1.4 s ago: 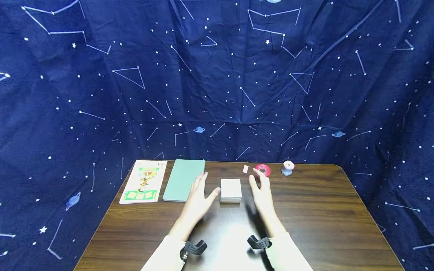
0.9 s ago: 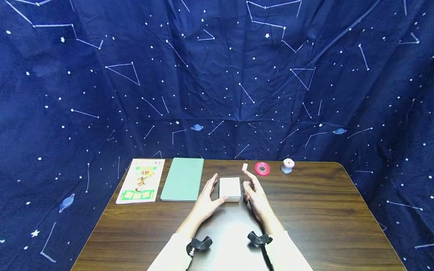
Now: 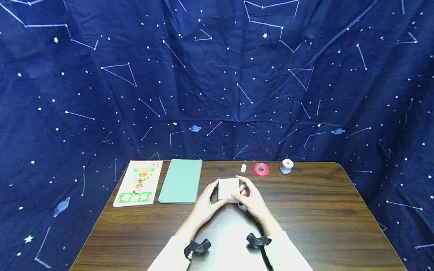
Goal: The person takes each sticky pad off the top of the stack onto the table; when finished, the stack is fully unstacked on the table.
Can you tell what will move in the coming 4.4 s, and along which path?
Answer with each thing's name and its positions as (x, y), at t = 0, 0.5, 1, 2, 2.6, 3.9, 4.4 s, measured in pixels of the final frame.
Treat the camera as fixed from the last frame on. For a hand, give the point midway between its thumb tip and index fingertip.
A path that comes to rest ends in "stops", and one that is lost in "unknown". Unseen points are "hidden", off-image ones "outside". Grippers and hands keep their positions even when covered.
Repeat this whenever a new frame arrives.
pale square sticky pad: (229, 188) (234, 186) (248, 181) (255, 186) stops
right hand: (226, 184) (232, 181) (247, 177) (252, 180) (252, 182) (228, 183) (226, 186)

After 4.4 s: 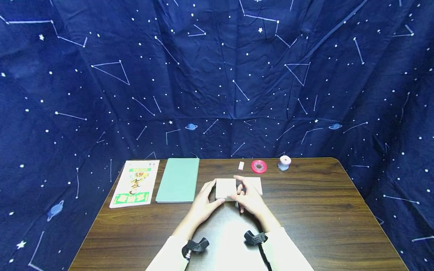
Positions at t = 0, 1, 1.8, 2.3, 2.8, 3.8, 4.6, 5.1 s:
pale square sticky pad: (226, 188) (227, 187) (235, 183) (253, 179) (274, 178) (277, 181) stops
right hand: (223, 184) (224, 185) (232, 179) (250, 173) (271, 170) (273, 174) (274, 175) (264, 169)

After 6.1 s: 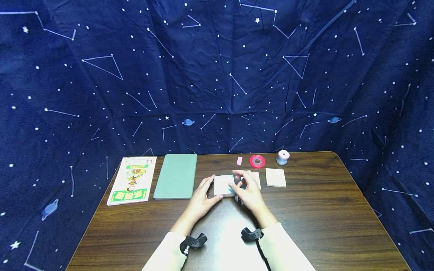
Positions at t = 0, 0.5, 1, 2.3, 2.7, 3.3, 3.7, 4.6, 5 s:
pale square sticky pad: (224, 184) (224, 184) (225, 185) (233, 183) (253, 176) (295, 180) (301, 180) stops
right hand: (223, 177) (220, 181) (220, 181) (229, 178) (251, 173) (290, 179) (296, 177) stops

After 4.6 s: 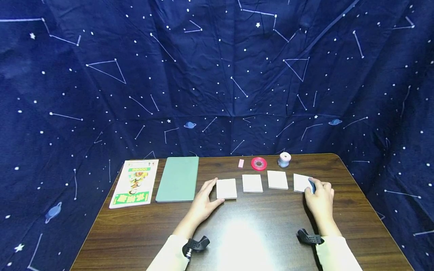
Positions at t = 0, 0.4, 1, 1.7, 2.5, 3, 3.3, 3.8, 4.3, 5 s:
right hand: (300, 182) (301, 181) (279, 176) (239, 176) (218, 186) (218, 187) (218, 187) (219, 187) (220, 188) (226, 187)

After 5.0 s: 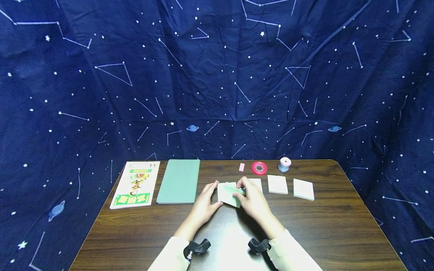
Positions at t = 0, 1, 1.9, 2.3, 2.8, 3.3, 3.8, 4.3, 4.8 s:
pale square sticky pad: (231, 196) (259, 209) (257, 213) stops
right hand: (227, 190) (254, 201) (251, 205) (250, 204) (252, 201) (243, 195) (227, 191) (221, 189) (221, 191)

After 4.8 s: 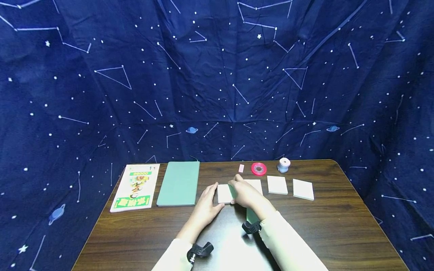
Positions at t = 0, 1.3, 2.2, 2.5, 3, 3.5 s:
pale square sticky pad: (227, 193) (231, 193) (253, 187) (267, 195) (285, 212) (284, 214)
right hand: (221, 192) (225, 188) (248, 181) (262, 187) (277, 201) (275, 205)

